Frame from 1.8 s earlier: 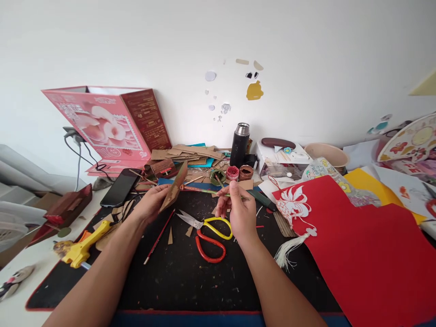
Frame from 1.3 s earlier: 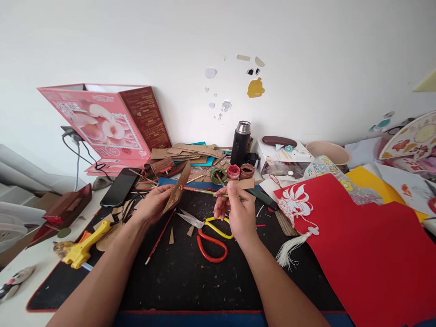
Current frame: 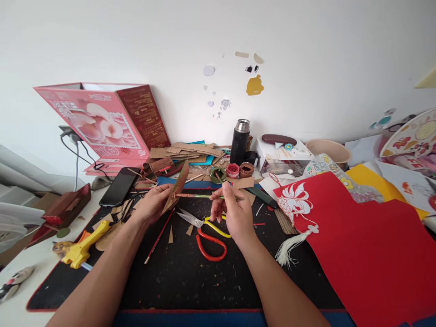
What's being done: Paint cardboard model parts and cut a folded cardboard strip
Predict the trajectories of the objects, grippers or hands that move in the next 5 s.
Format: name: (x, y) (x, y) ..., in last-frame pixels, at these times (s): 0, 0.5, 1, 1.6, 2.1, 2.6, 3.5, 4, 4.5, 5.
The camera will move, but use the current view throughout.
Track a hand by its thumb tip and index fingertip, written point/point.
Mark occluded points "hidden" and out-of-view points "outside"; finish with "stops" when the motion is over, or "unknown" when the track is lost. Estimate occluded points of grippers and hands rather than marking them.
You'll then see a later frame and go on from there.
paint-stained green paintbrush: (202, 196) (202, 195) (203, 194) (205, 191) (206, 193) (208, 190) (213, 187) (206, 193) (205, 194) (215, 187)
right hand: (225, 180)/(212, 200) (225, 180)/(212, 198) (225, 180)/(213, 198) (227, 178)/(214, 196) (226, 179)/(215, 198) (230, 176)/(217, 195) (233, 176)/(221, 191) (229, 178)/(216, 196) (228, 178)/(216, 198) (235, 174)/(222, 190)

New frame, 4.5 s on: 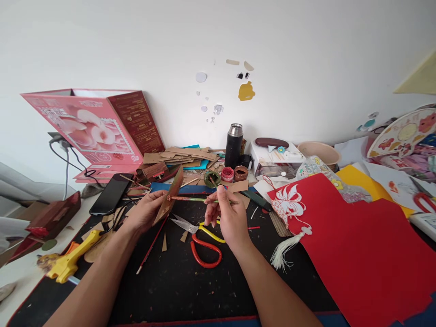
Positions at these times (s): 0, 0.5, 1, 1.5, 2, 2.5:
paint-stained green paintbrush: (198, 200) (208, 192) (217, 187) (218, 188) (217, 188) (204, 194)
right hand: (220, 183)/(209, 203) (227, 178)/(215, 195) (235, 177)/(221, 190) (233, 177)/(220, 191) (233, 178)/(218, 192) (225, 182)/(212, 199)

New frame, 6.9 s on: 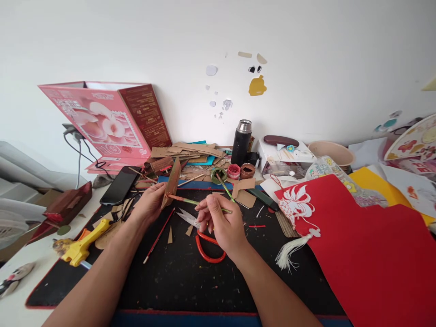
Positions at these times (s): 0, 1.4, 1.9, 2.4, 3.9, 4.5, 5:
right hand: (210, 193)/(197, 211) (209, 194)/(196, 212) (208, 195)/(195, 213) (207, 196)/(195, 215) (224, 184)/(210, 203) (218, 185)/(208, 202) (218, 188)/(207, 204)

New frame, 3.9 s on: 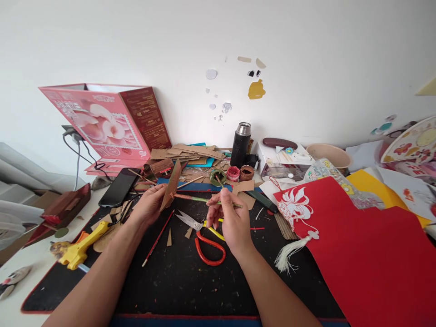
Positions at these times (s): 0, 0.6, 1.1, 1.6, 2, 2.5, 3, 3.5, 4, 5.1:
paint-stained green paintbrush: (203, 200) (202, 199) (202, 201) (200, 205) (193, 212) (193, 213) (193, 215) (199, 206) (197, 209) (204, 201)
right hand: (224, 187)/(210, 205) (218, 188)/(207, 205) (218, 190)/(206, 207) (213, 193)/(202, 211) (206, 200)/(195, 220) (206, 200)/(195, 221) (204, 201)/(193, 222) (211, 195)/(198, 213) (211, 196)/(198, 217) (224, 188)/(211, 208)

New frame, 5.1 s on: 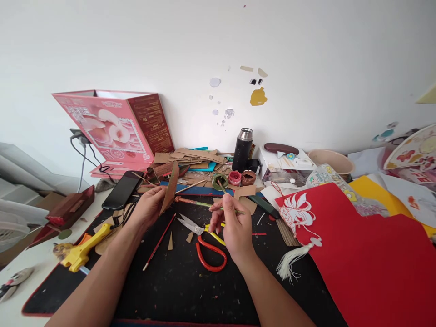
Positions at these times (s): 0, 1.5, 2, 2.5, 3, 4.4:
paint-stained green paintbrush: (206, 205) (230, 200) (229, 199) (230, 199) (224, 199) (221, 201)
right hand: (226, 192)/(213, 212) (246, 183)/(226, 199) (245, 184)/(226, 199) (248, 183)/(227, 199) (243, 184)/(224, 202) (237, 185)/(220, 202)

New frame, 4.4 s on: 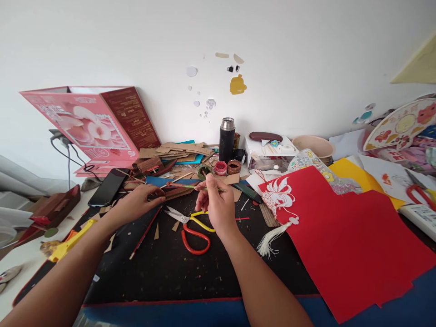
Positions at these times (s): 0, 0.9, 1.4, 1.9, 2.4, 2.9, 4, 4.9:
brown pointed cardboard model part: (176, 193) (172, 191) (172, 190) (161, 184) stops
paint-stained green paintbrush: (196, 188) (193, 190) (197, 185) (185, 192) (178, 196) (180, 195) (185, 191) (182, 194)
left hand: (167, 196)/(165, 196) (165, 198)/(165, 194) (164, 196)/(162, 193) (155, 196)/(152, 193) stops
right hand: (209, 171)/(198, 190) (201, 174)/(193, 193) (206, 174)/(196, 190) (194, 182)/(185, 197) (184, 192)/(176, 201) (189, 186)/(180, 198) (192, 184)/(184, 196) (189, 187)/(181, 200)

